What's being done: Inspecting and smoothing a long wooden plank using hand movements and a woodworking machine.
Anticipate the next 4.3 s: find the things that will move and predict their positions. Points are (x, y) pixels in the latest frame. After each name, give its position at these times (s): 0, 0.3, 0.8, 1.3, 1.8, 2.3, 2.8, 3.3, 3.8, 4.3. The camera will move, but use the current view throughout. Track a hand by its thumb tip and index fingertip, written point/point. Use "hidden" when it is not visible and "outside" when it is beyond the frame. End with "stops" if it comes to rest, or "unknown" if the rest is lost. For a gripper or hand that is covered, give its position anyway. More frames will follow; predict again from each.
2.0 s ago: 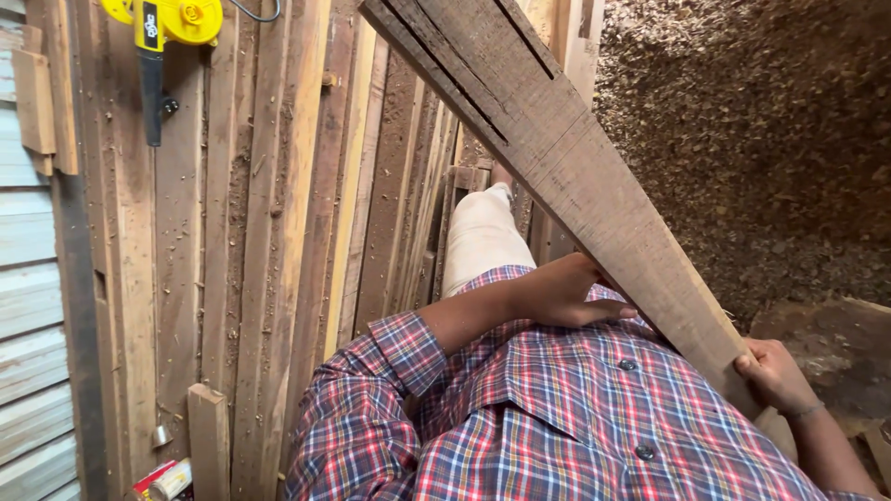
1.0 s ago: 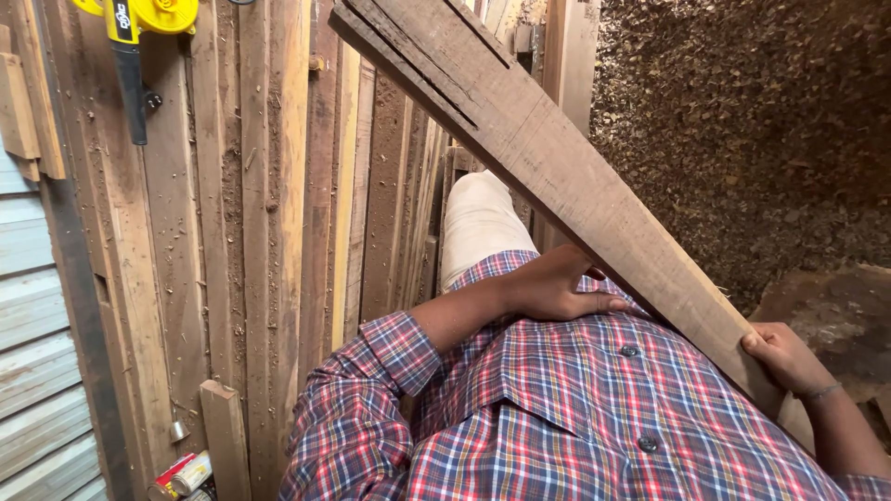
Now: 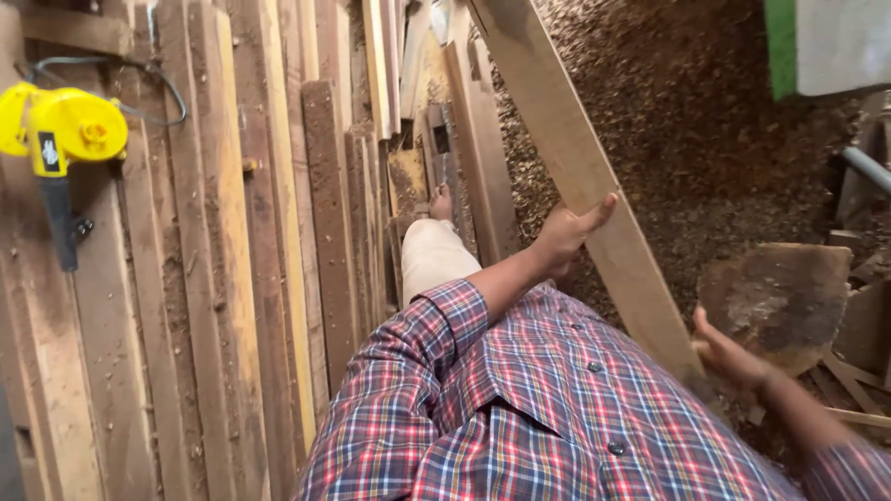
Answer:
long wooden plank with slotted end: (592, 188) (630, 188) (662, 167) (687, 128) (698, 128) (698, 104) (696, 57) (703, 32) stops
left hand: (610, 202)/(616, 197) (662, 218)/(657, 216) (681, 123)/(669, 129) (694, 101)/(656, 59) (705, 120)/(652, 79) (699, 68)/(651, 33) outside outside outside outside
right hand: (691, 311)/(659, 337) (708, 363)/(665, 366) (701, 368)/(708, 390) (700, 334)/(693, 353) (717, 304)/(714, 342) (728, 253)/(721, 294) (727, 184)/(723, 239) (729, 154)/(721, 206) (729, 147)/(721, 201) (733, 142)/(724, 193)

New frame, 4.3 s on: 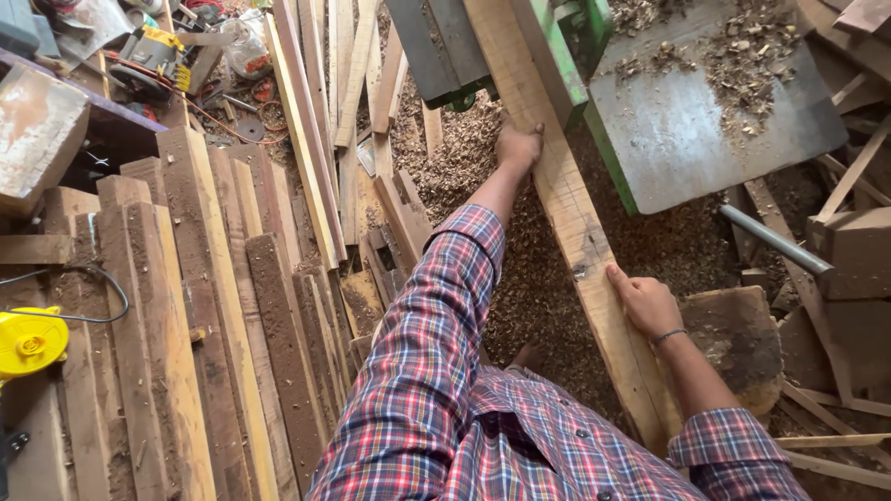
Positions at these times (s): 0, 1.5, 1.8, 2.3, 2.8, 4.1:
long wooden plank with slotted end: (560, 181) (454, 332) (400, 312) (413, 265) (280, 199) (306, 224)
left hand: (541, 126)/(503, 107) (450, 317)/(513, 337) (447, 316)/(458, 323) (403, 311)/(390, 310) (363, 247)/(364, 261) (366, 460)/(361, 464)
right hand: (611, 266)/(622, 303) (623, 428)/(616, 418) (557, 407)/(569, 426) (481, 303)/(502, 316) (350, 215)/(358, 219) (579, 367)/(588, 372)

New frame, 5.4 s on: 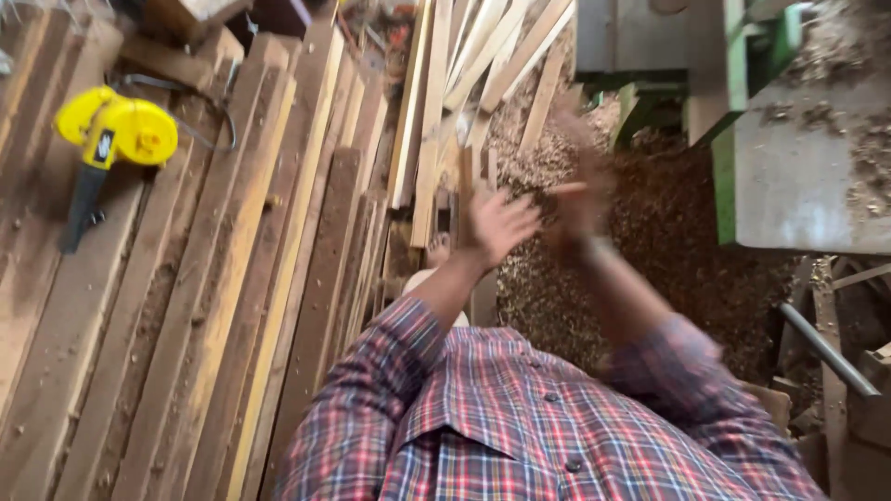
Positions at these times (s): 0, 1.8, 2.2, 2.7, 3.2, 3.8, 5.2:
long brown plank with saw marks: hidden hidden hidden (503, 117) (479, 137) (535, 203) (574, 318)
left hand: (475, 181)/(508, 189) (445, 248)/(442, 256) (449, 243)/(444, 251) (333, 181)/(305, 158) (439, 162)/(427, 175) (508, 233)/(527, 246) (478, 271)/(462, 268)
right hand: (562, 176)/(563, 120) (498, 180)/(507, 183) (502, 167)/(509, 173) (474, 161)/(479, 166) (446, 179)/(446, 197) (555, 198)/(546, 232) (604, 381)/(613, 418)

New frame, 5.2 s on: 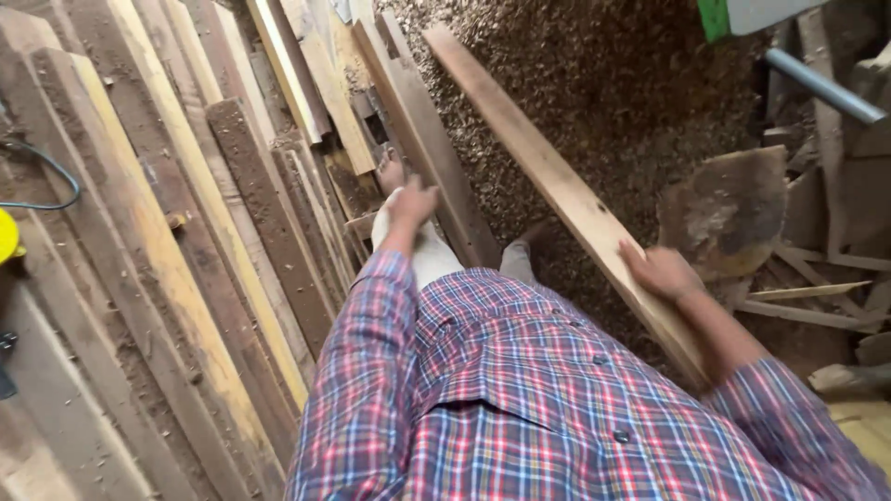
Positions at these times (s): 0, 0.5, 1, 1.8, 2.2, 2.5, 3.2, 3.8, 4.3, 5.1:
long brown plank with saw marks: (564, 188) (515, 212) (486, 171) (488, 155) (490, 158) (497, 158) (504, 165) (508, 162) (506, 164) (522, 166)
left hand: (434, 184)/(415, 188) (507, 184)/(498, 197) (536, 221)/(524, 227) (562, 238)/(532, 243) (565, 248)/(537, 247) (569, 247)/(539, 247) (573, 254)/(549, 255) (577, 258)/(552, 257) (574, 260)/(550, 251) (570, 267)/(564, 252)
right hand: (624, 246)/(644, 273) (710, 339)/(709, 364) (634, 259)/(614, 282) (625, 264)/(604, 280) (620, 268)/(601, 286) (615, 270)/(597, 290) (622, 276)/(599, 284) (618, 273)/(609, 297) (625, 282)/(623, 304) (643, 324)/(636, 306)

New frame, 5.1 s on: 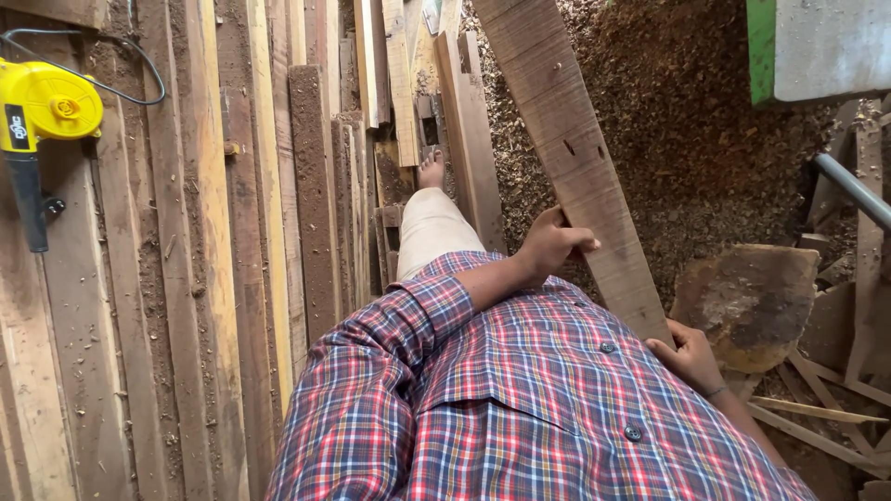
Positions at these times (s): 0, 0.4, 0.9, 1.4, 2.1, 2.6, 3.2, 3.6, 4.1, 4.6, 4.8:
long brown plank with saw marks: (574, 146) (573, 147) (527, 160) (551, 140) (513, 136) (524, 140) (548, 162) (579, 168) (636, 156) (682, 153) (678, 139)
left hand: (594, 239)/(592, 228) (552, 178)/(602, 197) (496, 154)/(578, 207) (516, 155)/(586, 208) (541, 217)/(582, 232) (576, 200)/(601, 191) (545, 195)/(565, 203) (578, 203)/(592, 210) (612, 181)/(628, 194) (687, 228)/(651, 219) (685, 217)/(648, 212)
right hand: (649, 341)/(648, 328) (643, 343)/(654, 339) (663, 341)/(682, 342) (647, 343)/(647, 333) (635, 304)/(636, 324) (646, 314)/(642, 316) (647, 334)/(659, 347) (657, 347)/(664, 357) (664, 346)/(668, 358) (679, 296)/(676, 315) (679, 290)/(672, 304)

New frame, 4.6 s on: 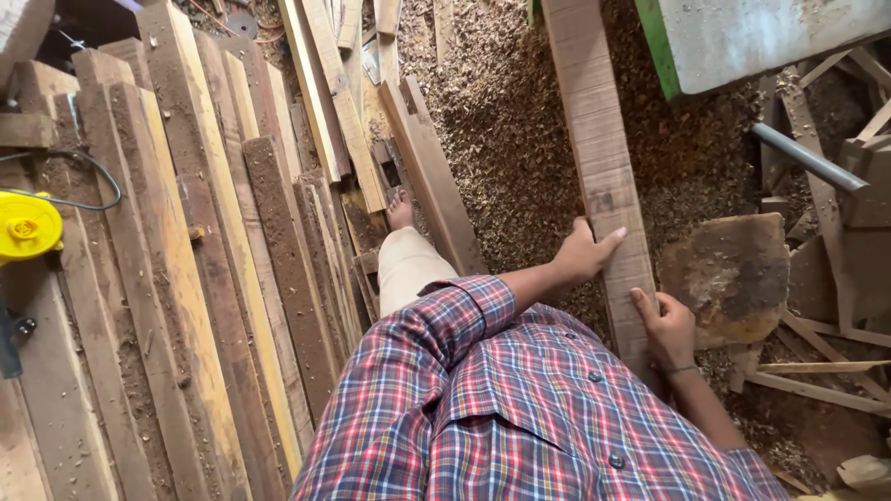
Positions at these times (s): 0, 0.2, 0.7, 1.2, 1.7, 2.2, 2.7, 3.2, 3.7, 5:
long brown plank with saw marks: (601, 160) (594, 148) (605, 142) (601, 130) (603, 118) (599, 107) (596, 102) (592, 95) (588, 84) (577, 44)
left hand: (621, 229)/(591, 225) (617, 218)/(587, 219) (624, 197)/(597, 198) (623, 160)/(561, 128) (619, 140)/(559, 106) (616, 120)/(555, 90) (614, 118)/(554, 85) (609, 114)/(548, 83) (607, 105)/(548, 71) (592, 51)/(534, 17)
right hand: (634, 293)/(639, 310) (632, 288)/(631, 301) (681, 342)/(655, 348) (663, 299)/(668, 331) (656, 286)/(667, 304) (655, 269)/(665, 295) (655, 266)/(667, 292) (650, 261)/(661, 293) (648, 254)/(656, 280) (636, 202)/(645, 237)

